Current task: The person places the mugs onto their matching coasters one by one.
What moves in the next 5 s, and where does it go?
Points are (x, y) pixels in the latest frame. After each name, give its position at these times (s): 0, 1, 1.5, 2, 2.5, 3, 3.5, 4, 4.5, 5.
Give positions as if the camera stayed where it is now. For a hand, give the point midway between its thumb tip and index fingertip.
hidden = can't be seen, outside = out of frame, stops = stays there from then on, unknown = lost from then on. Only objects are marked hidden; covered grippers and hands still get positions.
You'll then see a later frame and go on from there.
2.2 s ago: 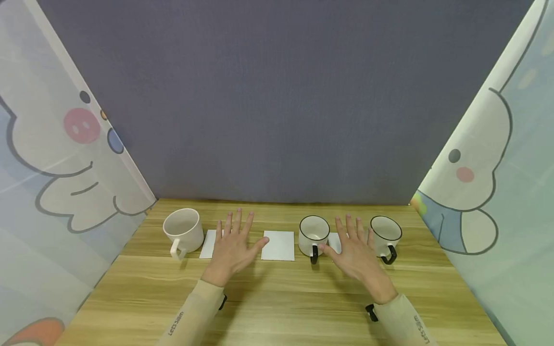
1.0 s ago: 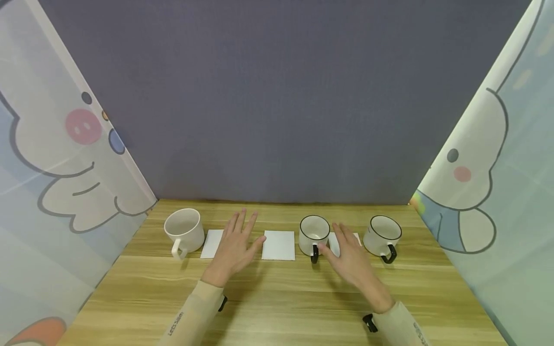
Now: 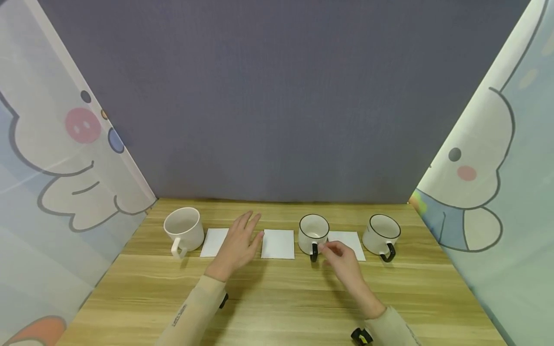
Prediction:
left hand: (259, 227) (265, 237) (264, 243) (264, 250) stops
right hand: (322, 251) (314, 254) (312, 253) (311, 253) (312, 253) (310, 253) (308, 253) (309, 253) stops

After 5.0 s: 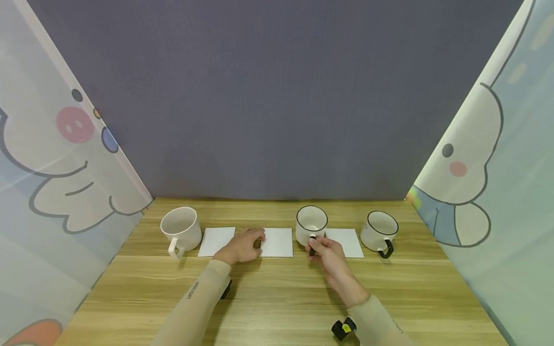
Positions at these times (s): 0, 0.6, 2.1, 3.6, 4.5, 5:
white mug with black rim and handle: (312, 227) (306, 226) (293, 224) (284, 224) (281, 227) (278, 228)
right hand: (308, 247) (303, 246) (289, 240) (280, 238) (275, 241) (271, 244)

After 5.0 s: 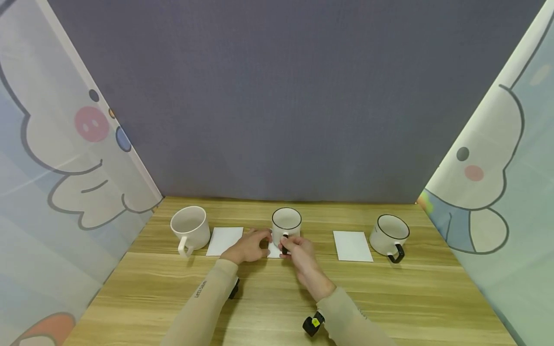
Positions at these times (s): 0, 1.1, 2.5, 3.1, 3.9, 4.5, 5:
right hand: (280, 245) (278, 249) (290, 250) (305, 241) (338, 231) (360, 228) (377, 222)

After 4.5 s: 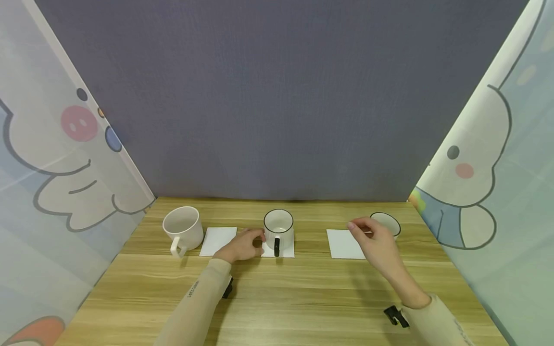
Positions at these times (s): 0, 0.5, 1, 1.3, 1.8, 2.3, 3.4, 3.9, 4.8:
left hand: (262, 252) (262, 252) (262, 252) (262, 252) (262, 252) (262, 252) (262, 252) (262, 252) (256, 238)
right hand: (352, 227) (369, 220) (389, 223) (397, 226) (403, 235) (401, 244) (392, 249) stops

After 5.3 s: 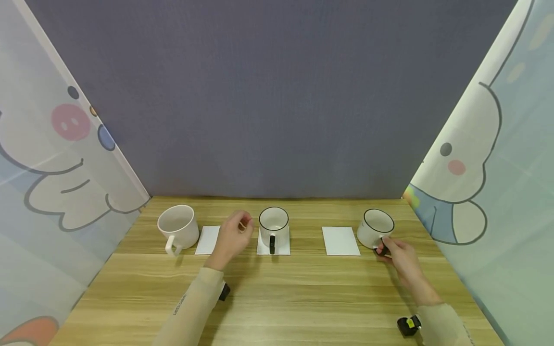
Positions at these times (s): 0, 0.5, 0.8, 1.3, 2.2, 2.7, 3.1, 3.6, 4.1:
left hand: (250, 225) (259, 220) (265, 219) (277, 218) (293, 217) (305, 213) (313, 212) (322, 214) (327, 218)

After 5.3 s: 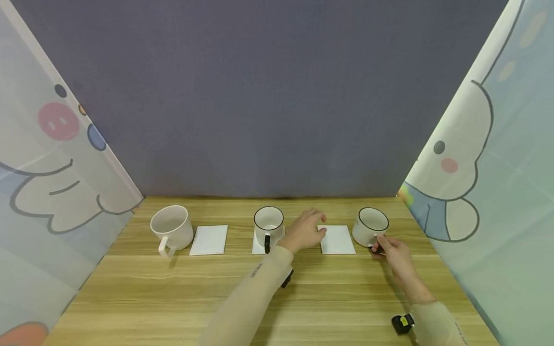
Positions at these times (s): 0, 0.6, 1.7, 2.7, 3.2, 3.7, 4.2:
white mug with black rim and handle: (370, 228) (371, 227) (371, 229) (371, 227) (371, 223) (365, 221) (357, 221)
left hand: (327, 229) (326, 242) (325, 251) stops
right hand: (380, 244) (380, 244) (380, 246) (380, 245) (379, 243) (372, 242) (364, 240)

